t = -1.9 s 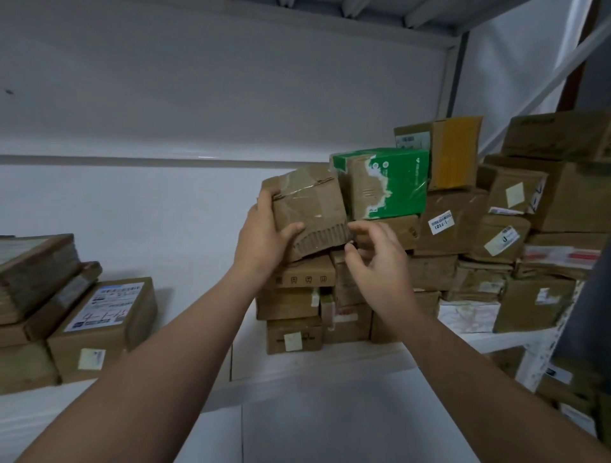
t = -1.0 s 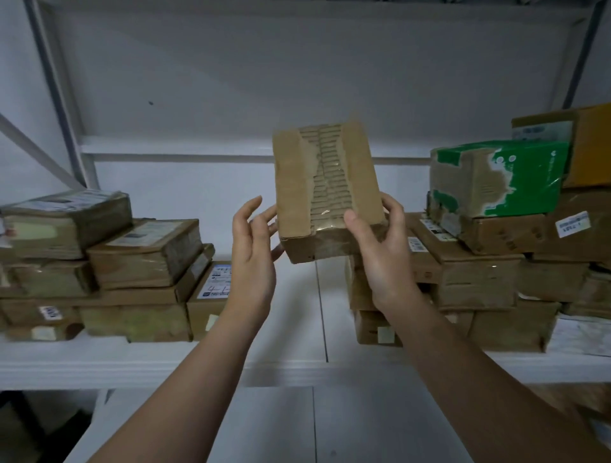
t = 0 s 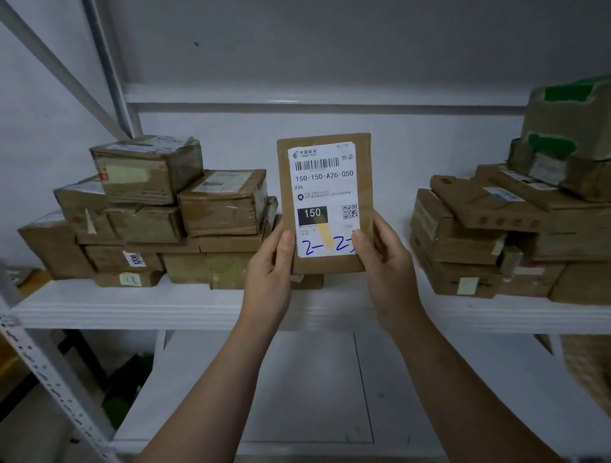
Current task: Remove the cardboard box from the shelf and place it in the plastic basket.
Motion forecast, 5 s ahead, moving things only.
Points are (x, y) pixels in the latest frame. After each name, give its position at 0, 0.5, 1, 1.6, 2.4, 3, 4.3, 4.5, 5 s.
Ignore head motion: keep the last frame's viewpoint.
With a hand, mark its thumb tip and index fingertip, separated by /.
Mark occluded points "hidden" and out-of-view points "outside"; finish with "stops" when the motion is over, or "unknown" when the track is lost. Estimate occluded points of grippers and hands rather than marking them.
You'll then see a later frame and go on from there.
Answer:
brown box with blue handwritten 2-23 label: (326, 203) (327, 207) (335, 187) (301, 201) stops
flat brown box with phone drawing: (487, 203) (487, 203) (487, 203) (487, 203) (487, 203) (495, 200) (425, 231) (402, 238) (325, 282)
left hand: (288, 230)/(301, 215) (289, 233)/(304, 216) (303, 242)/(300, 189) (283, 221)/(282, 186) (344, 223)/(339, 195) (484, 259)/(496, 214) (419, 311)/(401, 261) (370, 292)/(352, 255) (255, 319)/(256, 276)
right hand: (354, 233)/(354, 207) (356, 238)/(354, 212) (326, 248)/(350, 202) (316, 205)/(318, 180) (387, 220)/(375, 203) (556, 241)/(545, 230) (481, 246)/(520, 221) (451, 255)/(495, 237) (394, 286)/(401, 274)

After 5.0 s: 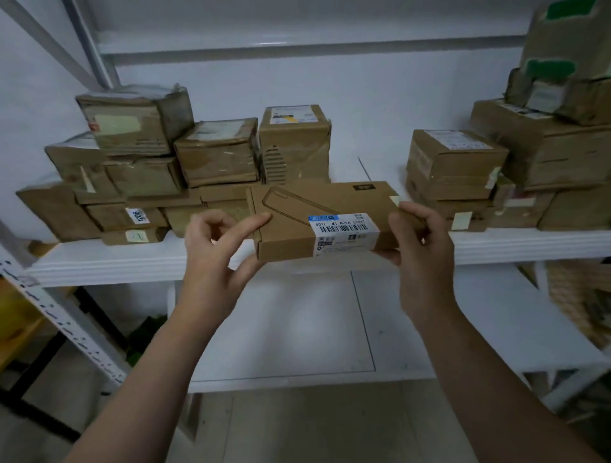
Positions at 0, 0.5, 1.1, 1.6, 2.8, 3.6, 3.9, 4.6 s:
flat brown box with phone drawing: (327, 221) (290, 266) (265, 234) (180, 62) (220, 126) stops
brown box with red 4-3-37 label: (455, 164) (455, 164) (455, 164) (455, 164) (455, 164) (446, 167) (440, 165) (433, 151)
left hand: (265, 250)/(262, 211) (217, 221)/(222, 232) (196, 226)/(190, 194) (140, 121)/(142, 70) (295, 149)/(291, 116) (462, 136)/(428, 141) (453, 142)/(428, 150) (433, 170)/(427, 142)
right hand: (393, 214)/(400, 203) (366, 216)/(368, 235) (351, 168)/(347, 204) (277, 92)/(282, 64) (338, 161)/(337, 126) (518, 192)/(512, 167) (497, 190)/(499, 162) (482, 164)/(489, 162)

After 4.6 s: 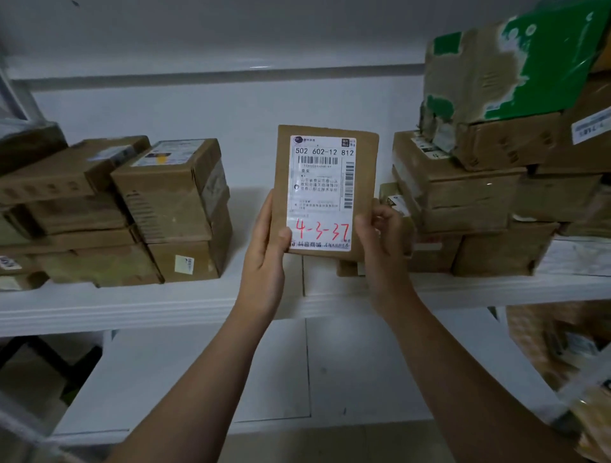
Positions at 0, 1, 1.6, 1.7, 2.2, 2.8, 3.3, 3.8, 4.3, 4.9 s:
brown box with red 4-3-37 label: (325, 193) (263, 236) (239, 230) (236, 229) (250, 250) stops
narrow brown box with red 4-1-6 label: (349, 267) (349, 267) (349, 267) (349, 267) (349, 267) (356, 251) (334, 254) (330, 234) (322, 235) (268, 192)
left hand: (288, 225)/(277, 194) (260, 280)/(261, 245) (244, 275)/(249, 240) (242, 277)/(243, 241) (316, 288)/(316, 251) (349, 264)/(340, 263) (322, 290)/(302, 274) (310, 292)/(291, 254) (302, 297)/(281, 259) (233, 227)/(232, 187)
right hand: (353, 215)/(362, 212) (305, 228)/(305, 234) (280, 247)/(287, 230) (278, 247)/(282, 228) (350, 264)/(347, 252) (382, 266)/(372, 264) (362, 279)/(367, 268) (358, 292)/(361, 250) (352, 294)/(355, 252) (273, 236)/(279, 194)

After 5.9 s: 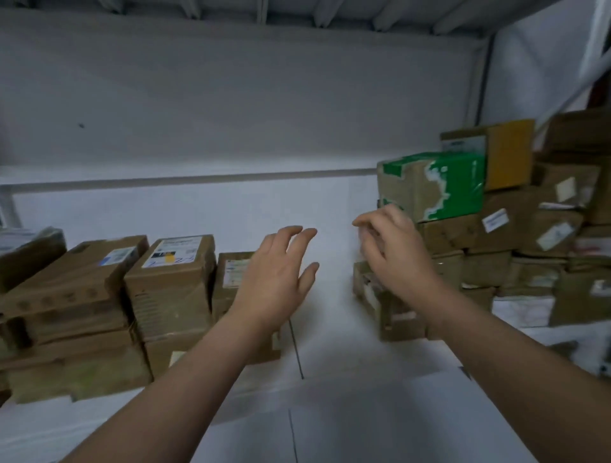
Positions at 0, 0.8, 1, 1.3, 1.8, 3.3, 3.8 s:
green printed cardboard box: (432, 186) (433, 187) (429, 179) (412, 133) (286, 267) (331, 352) (301, 362)
brown box with orange tape: (495, 155) (518, 139) (508, 133) (522, 87) (355, 250) (363, 327) (363, 327)
left hand: (315, 261)/(312, 228) (416, 147)/(402, 185) (411, 151)/(417, 173) (391, 126)/(395, 141) (278, 297)/(242, 262) (305, 358)/(273, 304) (277, 367)/(255, 331)
right hand: (365, 231)/(354, 222) (476, 151)/(517, 107) (471, 140)/(507, 116) (483, 115)/(535, 88) (342, 282)/(379, 259) (384, 344)/(360, 302) (326, 345)/(335, 305)

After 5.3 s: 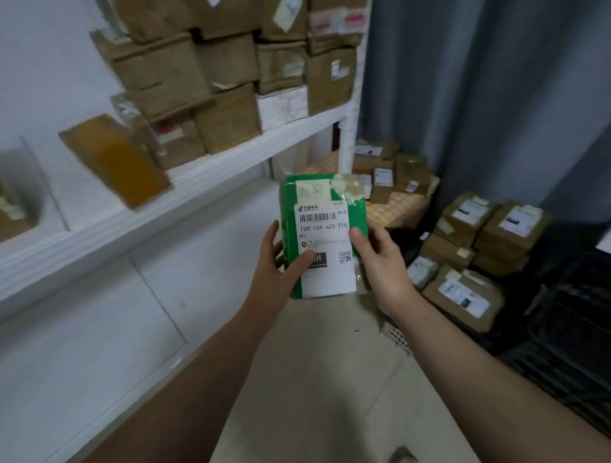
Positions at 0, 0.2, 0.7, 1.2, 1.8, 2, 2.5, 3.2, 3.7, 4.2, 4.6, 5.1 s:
green printed cardboard box: (325, 235) (398, 230) (487, 269) (484, 263) (488, 268) (492, 271) (495, 274) (487, 269) (487, 269) hidden hidden hidden
left hand: (315, 250)/(280, 218) (395, 237)/(374, 214) (502, 266)/(463, 242) (476, 246)/(477, 240) (470, 251)/(463, 247) (476, 254)/(471, 251) (479, 253)/(473, 255) (483, 233)/(470, 229) (500, 183)/(485, 170) (362, 178)/(340, 151) (166, 224)/(132, 187) (75, 203)/(49, 169)
right hand: (351, 230)/(352, 219) (433, 238)/(432, 230) (498, 279)/(526, 262) (499, 278)/(504, 243) (511, 267)/(528, 262) (515, 270)/(534, 267) (518, 278)/(525, 273) (522, 255)/(530, 246) (544, 188)/(541, 175) (404, 155)/(390, 134) (225, 192)/(210, 169) (71, 182)/(94, 144)

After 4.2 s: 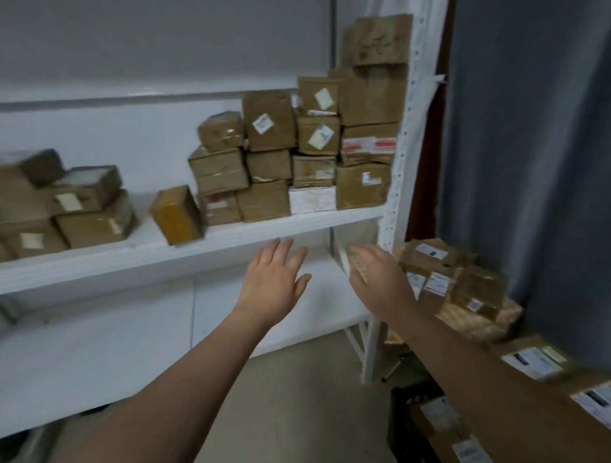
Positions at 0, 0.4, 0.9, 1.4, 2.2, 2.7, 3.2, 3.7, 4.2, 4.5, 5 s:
brown box with orange tape: (177, 214) (177, 214) (167, 203) (142, 215) (120, 217) (105, 174) (67, 139) (78, 163) (65, 167) stops
left hand: (307, 273)/(300, 247) (163, 261)/(158, 233) (136, 233)/(136, 211) (110, 222)/(103, 208) (77, 224)/(64, 204) (79, 190)/(60, 172) (31, 147)/(31, 124) (41, 164)/(40, 147) (85, 149)/(93, 136) (178, 154)/(176, 131) (191, 152)/(202, 136)
right hand: (354, 266)/(353, 244) (212, 252)/(212, 234) (144, 221)/(168, 202) (162, 219)/(169, 219) (140, 221)/(142, 223) (101, 201)/(117, 165) (55, 145)/(72, 119) (59, 160)/(79, 140) (122, 150)/(125, 137) (209, 153)/(214, 139) (198, 139)/(224, 114)

